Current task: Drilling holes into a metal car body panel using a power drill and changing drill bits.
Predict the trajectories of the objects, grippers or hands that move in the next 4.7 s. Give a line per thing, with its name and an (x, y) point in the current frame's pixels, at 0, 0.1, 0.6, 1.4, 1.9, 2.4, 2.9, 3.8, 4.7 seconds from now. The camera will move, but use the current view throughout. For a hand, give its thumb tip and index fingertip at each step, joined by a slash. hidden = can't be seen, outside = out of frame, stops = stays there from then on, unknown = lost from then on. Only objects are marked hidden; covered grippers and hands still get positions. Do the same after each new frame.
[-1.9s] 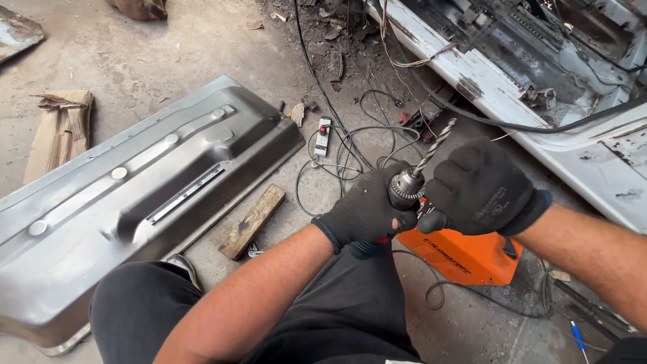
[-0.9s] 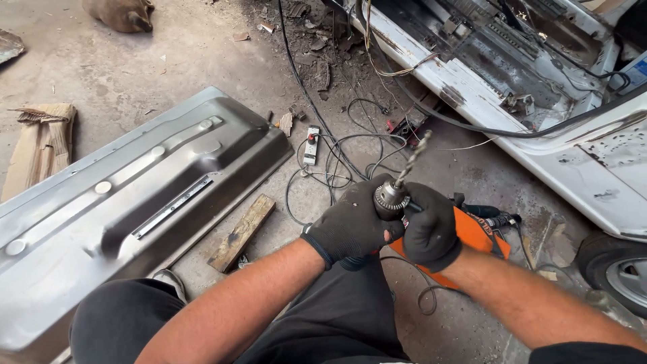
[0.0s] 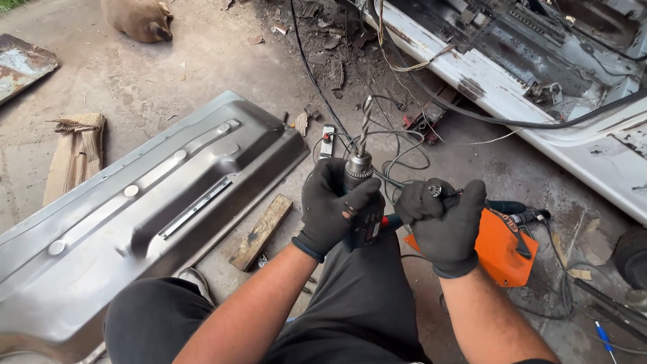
blue corded power drill: (362, 207) (362, 206) (356, 209) (378, 211) (387, 211) (407, 207) (406, 208) (413, 218) (415, 201)
small metal chuck key: (437, 190) (420, 191) (428, 194) (441, 198) (448, 201) (434, 211) (432, 214) hidden hidden
left hand: (374, 180)/(347, 170) (369, 177)/(345, 167) (379, 209)/(377, 174) (397, 223)/(384, 181) (409, 226)/(394, 193) (424, 230)/(411, 200) (424, 235)/(407, 207) (424, 238)/(416, 208) (430, 230)/(421, 207)
right hand: (473, 177)/(432, 211) (436, 185)/(411, 208) (348, 231)/(366, 209) (470, 190)/(435, 219) (480, 194)/(444, 220) (418, 235)/(447, 215) (415, 226)/(455, 209) (418, 214)/(435, 203) (409, 246)/(446, 217)

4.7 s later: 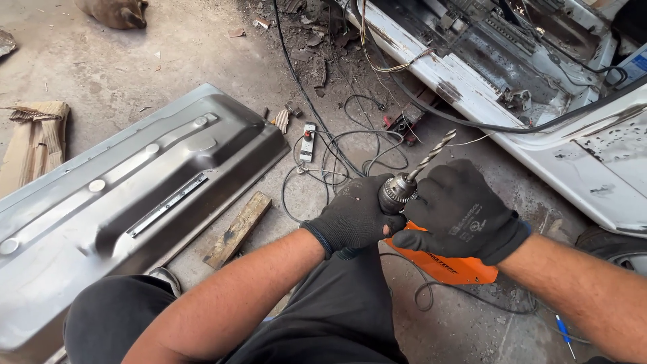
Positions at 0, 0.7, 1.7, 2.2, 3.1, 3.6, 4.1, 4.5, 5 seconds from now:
blue corded power drill: (392, 198) (397, 214) (373, 215) (363, 238) (390, 239) (355, 225) (287, 266) (252, 275) (211, 292)
left hand: (406, 226)/(398, 204) (398, 243)/(395, 209) (383, 228)/(389, 192) (430, 291)/(404, 275) (432, 260)/(409, 245) (378, 236)/(365, 225) (214, 255)/(223, 264) (185, 273)/(189, 286) (89, 297)/(114, 289)
right hand: (386, 242)/(422, 213) (403, 236)/(418, 227) (377, 238)/(394, 231) (401, 262)/(392, 233) (409, 255)/(407, 251) (404, 251)/(415, 255) (439, 230)/(455, 230) (393, 201)/(405, 189) (267, 268)/(231, 253)

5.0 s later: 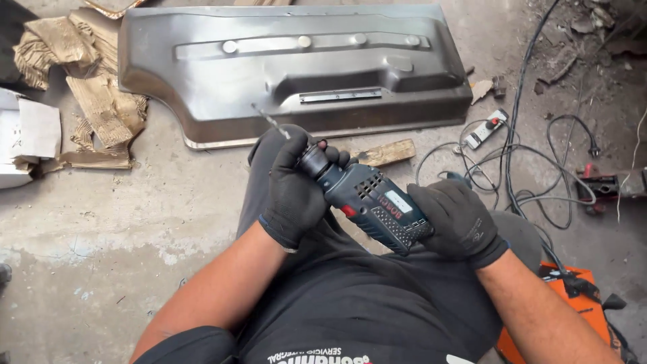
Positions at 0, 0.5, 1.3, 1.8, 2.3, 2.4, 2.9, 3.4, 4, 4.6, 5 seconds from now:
blue corded power drill: (374, 205) (416, 105) (430, 96) (420, 90) (422, 86) (421, 86) (417, 67) (418, 69) (413, 73) (414, 77) (436, 50)
left hand: (303, 138)/(323, 146) (325, 75)/(329, 69) (357, 91)/(359, 72) (404, 98)/(422, 75) (403, 94)/(423, 72) (403, 92)/(422, 71) (407, 93)/(414, 60) (410, 89)/(412, 71) (409, 95)/(410, 67) (406, 99)/(407, 71) (424, 72)/(426, 43)
right hand: (417, 222)/(406, 187) (429, 164)/(418, 146) (443, 121)/(437, 121) (423, 110)/(424, 112) (426, 108)/(427, 109) (426, 107)/(426, 108) (416, 79)/(421, 74) (420, 86)/(425, 75) (416, 85)/(422, 72) (414, 92)/(422, 78) (450, 55)/(451, 49)

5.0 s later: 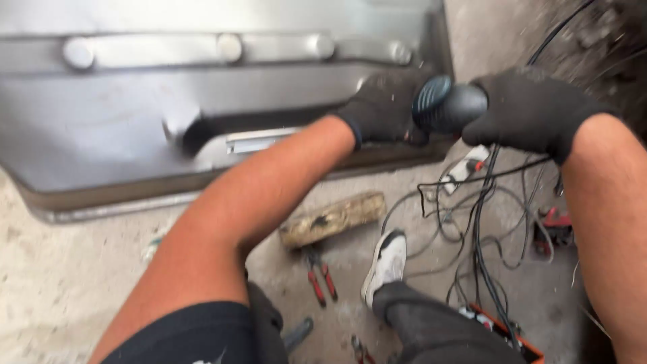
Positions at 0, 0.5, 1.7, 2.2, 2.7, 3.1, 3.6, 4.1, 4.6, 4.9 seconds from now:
blue corded power drill: (447, 106) (384, 121) (371, 118) (374, 119) (371, 119) (370, 120) (358, 140) (366, 117) (339, 123) (341, 126)
left hand: (422, 132)/(433, 85) (366, 145)/(379, 97) (358, 142)/(365, 96) (362, 145)/(369, 89) (360, 145)/(365, 96) (360, 143)/(363, 99) (355, 147)/(359, 114) (344, 145)/(357, 95) (333, 144)/(332, 96) (333, 151)/(334, 107)
right hand: (470, 135)/(469, 111) (383, 159)/(400, 120) (378, 164)/(392, 138) (370, 167)/(389, 138) (382, 156)/(389, 130) (385, 154)/(387, 127) (375, 165)/(383, 143) (377, 158)/(391, 143) (354, 164)/(370, 140) (342, 167)/(359, 131)

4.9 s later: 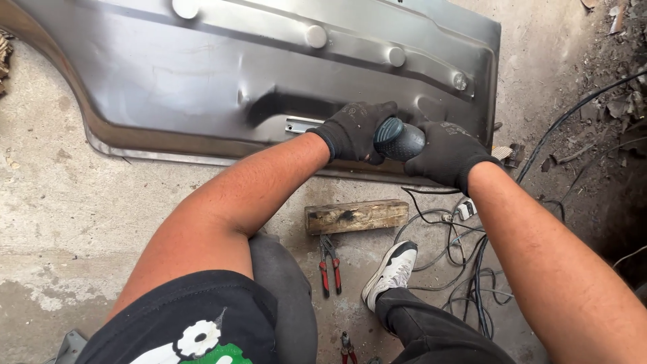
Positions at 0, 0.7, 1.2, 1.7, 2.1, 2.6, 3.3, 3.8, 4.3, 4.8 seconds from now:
blue corded power drill: (399, 140) (398, 134) (393, 133) (389, 132) (389, 132) (391, 132) (390, 134) (388, 134) stops
left hand: (384, 160)/(394, 122) (383, 157)/(395, 109) (386, 159)/(390, 104) (383, 160)/(387, 103) (381, 161)/(385, 109) (383, 158)/(385, 113) (383, 159)/(383, 116) (380, 159)/(382, 111) (378, 159)/(379, 114) (378, 162)/(377, 119)
right hand: (397, 176)/(414, 147) (402, 165)/(409, 137) (398, 164)/(406, 137) (399, 166)/(412, 139) (402, 166)/(412, 140) (401, 168)/(411, 138) (399, 168)/(409, 139) (401, 166)/(412, 138) (396, 166)/(408, 141) (399, 164)/(406, 139)

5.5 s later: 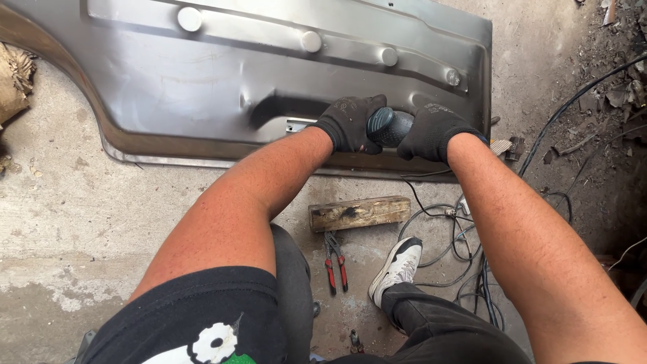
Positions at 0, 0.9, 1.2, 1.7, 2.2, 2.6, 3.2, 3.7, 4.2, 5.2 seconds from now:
blue corded power drill: (389, 127) (389, 124) (392, 132) (383, 124) (382, 130) (389, 129) (399, 131) (406, 133) stops
small oil bottle with teal label: hidden hidden hidden (203, 202) (230, 182) (246, 175) (326, 125) (336, 124) stops
left hand: (385, 151)/(382, 107) (380, 150)/(379, 110) (382, 157)/(385, 114) (153, 178)/(165, 159) (227, 203)/(221, 174) (245, 191)/(236, 170) (324, 137)/(322, 118) (335, 130)/(339, 113) stops
right hand: (395, 158)/(408, 131) (399, 159)/(407, 129) (398, 162)/(408, 132) (409, 156)/(409, 135) (391, 167)/(409, 135) (395, 164)/(413, 133) (411, 169)/(422, 141) (427, 170)/(431, 145) (426, 168)/(429, 144) (424, 166)/(430, 144)

